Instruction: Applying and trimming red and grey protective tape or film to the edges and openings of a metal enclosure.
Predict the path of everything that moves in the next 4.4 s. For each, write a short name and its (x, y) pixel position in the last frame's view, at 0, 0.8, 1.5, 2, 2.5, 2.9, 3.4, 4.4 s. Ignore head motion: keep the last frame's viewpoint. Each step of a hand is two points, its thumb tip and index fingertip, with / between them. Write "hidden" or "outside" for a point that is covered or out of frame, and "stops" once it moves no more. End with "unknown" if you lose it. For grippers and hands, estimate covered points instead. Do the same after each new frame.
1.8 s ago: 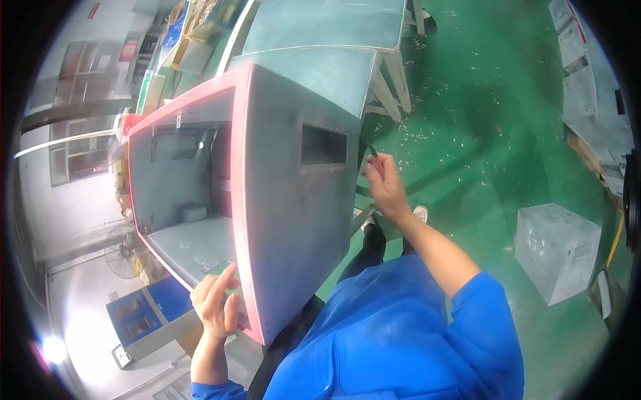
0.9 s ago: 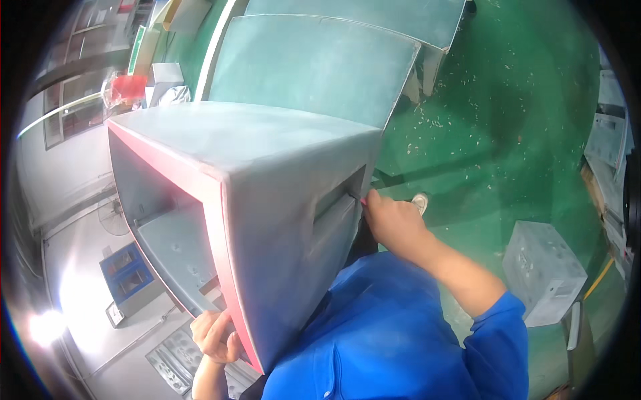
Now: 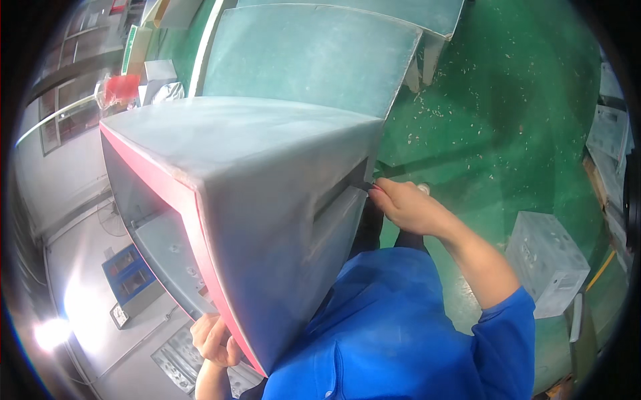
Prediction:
grey metal enclosure with red-taped rim: (240, 212) (241, 212) (238, 224) (234, 230) (230, 233) (227, 222) (220, 214) (211, 220)
red utility knife: (373, 188) (357, 216) (356, 223) (342, 246) (374, 223) (364, 221) (353, 245) (346, 255)
left hand: (230, 333)/(230, 320) (237, 333)/(228, 311) (236, 330)/(227, 308) (231, 320)/(225, 302) (240, 325)/(234, 309) (282, 357)/(237, 316) (302, 330)/(238, 306) (316, 332)/(240, 304)
right hand: (372, 191)/(381, 199) (366, 223)/(373, 218) (359, 231)/(350, 215) (331, 254)/(325, 220) (367, 199)/(359, 222) (345, 207)/(357, 231) (334, 237)/(356, 251) (325, 236)/(350, 257)

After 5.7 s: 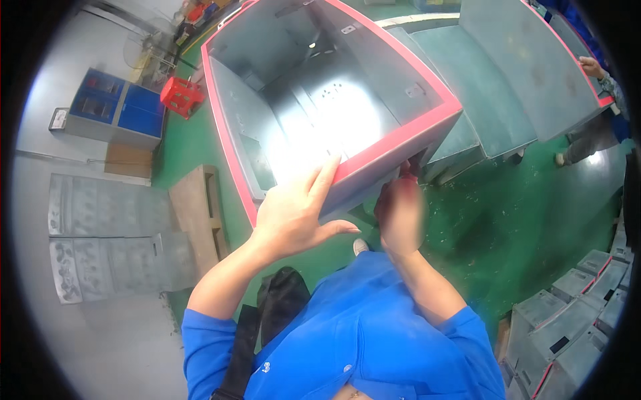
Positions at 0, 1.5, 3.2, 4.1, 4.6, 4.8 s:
grey metal enclosure with red-taped rim: (320, 108) (314, 118) (321, 111) (320, 109) (339, 109) (354, 112)
red utility knife: (406, 176) (412, 159) (407, 182) (405, 188) (404, 191) (405, 196)
right hand: (393, 180)/(399, 161) (405, 151)/(404, 159) (412, 179)/(400, 164) (394, 189)/(404, 165) (407, 174)/(399, 190) (407, 176)/(397, 193)

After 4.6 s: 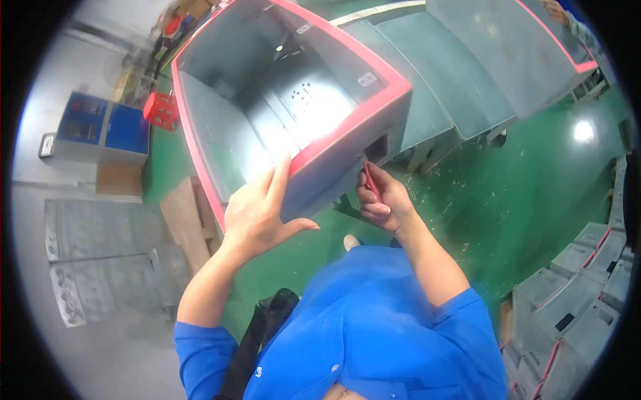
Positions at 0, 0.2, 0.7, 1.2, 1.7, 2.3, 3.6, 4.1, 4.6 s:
grey metal enclosure with red-taped rim: (290, 108) (307, 108) (322, 115) (317, 110) (312, 114) (296, 122) (267, 120) (273, 125) (269, 125)
red utility knife: (371, 181) (372, 186) (363, 185) (341, 194) (385, 181) (386, 166) (397, 162) (396, 159) (401, 162)
left hand: (309, 228)/(285, 151) (304, 227)/(277, 150) (300, 224)/(244, 155) (298, 222)/(245, 159) (308, 223)/(265, 157) (313, 224)/(284, 153) (306, 219)/(299, 148) stops
right hand: (373, 163)/(364, 181) (373, 166)/(363, 184) (360, 192)/(363, 181) (344, 199)/(351, 189) (383, 184)/(385, 177) (382, 162)/(386, 163) (395, 162)/(398, 155) (396, 163)/(401, 163) (403, 171)/(403, 161)

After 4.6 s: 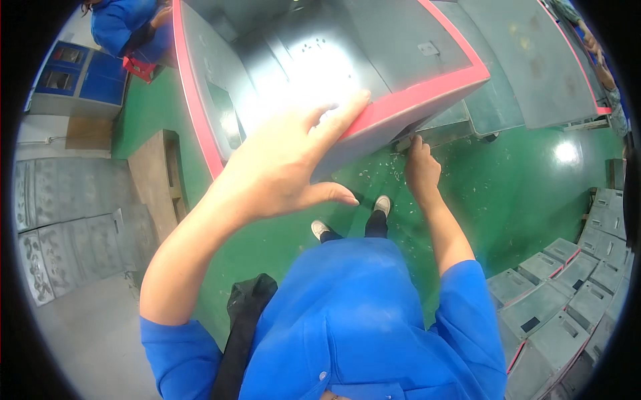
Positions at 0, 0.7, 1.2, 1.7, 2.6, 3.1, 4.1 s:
grey metal enclosure with red-taped rim: (316, 65) (315, 68) (311, 66) (291, 62) (175, 41) (269, 39) (131, 1)
red utility knife: (414, 143) (415, 167) (413, 143) (408, 156) (451, 132) (170, 134) (313, 132)
left hand: (339, 200)/(356, 101) (338, 196)/(357, 100) (340, 187)/(353, 96) (349, 181)/(350, 95) (298, 241)/(321, 149) (193, 90)/(205, 38) (203, 33)/(222, 4)
right hand: (415, 152)/(416, 142) (418, 170)/(421, 167) (416, 153)/(417, 148) (411, 152)/(414, 150) (476, 128)/(453, 122) (344, 175)/(381, 158) (401, 159)/(428, 183)

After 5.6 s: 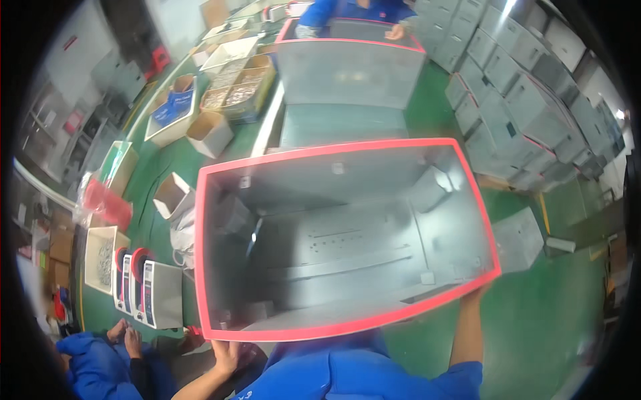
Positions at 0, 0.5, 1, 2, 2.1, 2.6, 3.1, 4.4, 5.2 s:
grey metal enclosure with red-taped rim: (343, 240) (341, 179) (349, 121) (351, 119) (351, 119) (351, 119) (351, 119) hidden hidden
left hand: (233, 333)/(218, 320) (238, 256)/(225, 237) (258, 141)/(231, 129) (274, 324)/(273, 305) (279, 328)/(275, 307) (272, 316)/(279, 308) (362, 372)/(371, 366) (505, 365)/(497, 363) outside
right hand: (492, 268)/(485, 252) (489, 226)/(486, 215) (475, 161)/(470, 159) (240, 280)/(238, 282) (256, 294)/(246, 296) (269, 343)/(265, 324) outside outside outside

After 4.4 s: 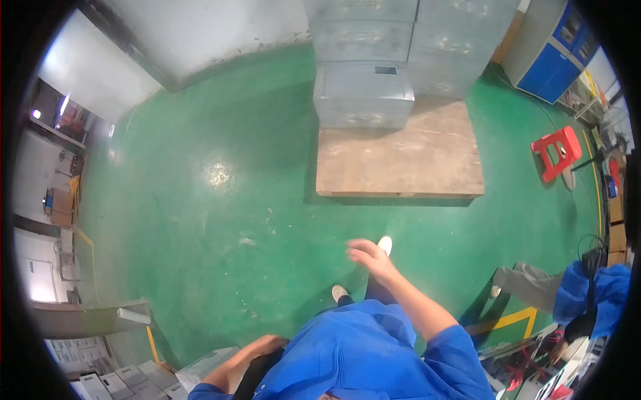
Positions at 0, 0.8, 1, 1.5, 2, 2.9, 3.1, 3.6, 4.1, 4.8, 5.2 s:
plain grey metal enclosure: (364, 95) (364, 95) (364, 95) (356, 95) (357, 107) (361, 128) (360, 127) (359, 127) (363, 142) (374, 120) (441, 149)
left hand: (287, 345)/(292, 340) (297, 207)/(295, 207) (276, 182)/(272, 185) (268, 190)/(264, 194) (313, 236)/(305, 238) (295, 260)/(292, 257) (295, 264)/(293, 259) (319, 261)/(315, 256) (341, 223)/(336, 221) (354, 233)/(357, 236) (369, 219)/(367, 224)
right hand: (353, 254)/(349, 245) (380, 108)/(380, 110) (371, 96)/(374, 97) (375, 94)/(379, 84) (378, 118)/(381, 114) (388, 163)/(388, 154) (379, 176)/(377, 164) (368, 157)/(368, 152) (372, 138)/(379, 134) (386, 150)/(401, 153) (431, 178)/(447, 189)

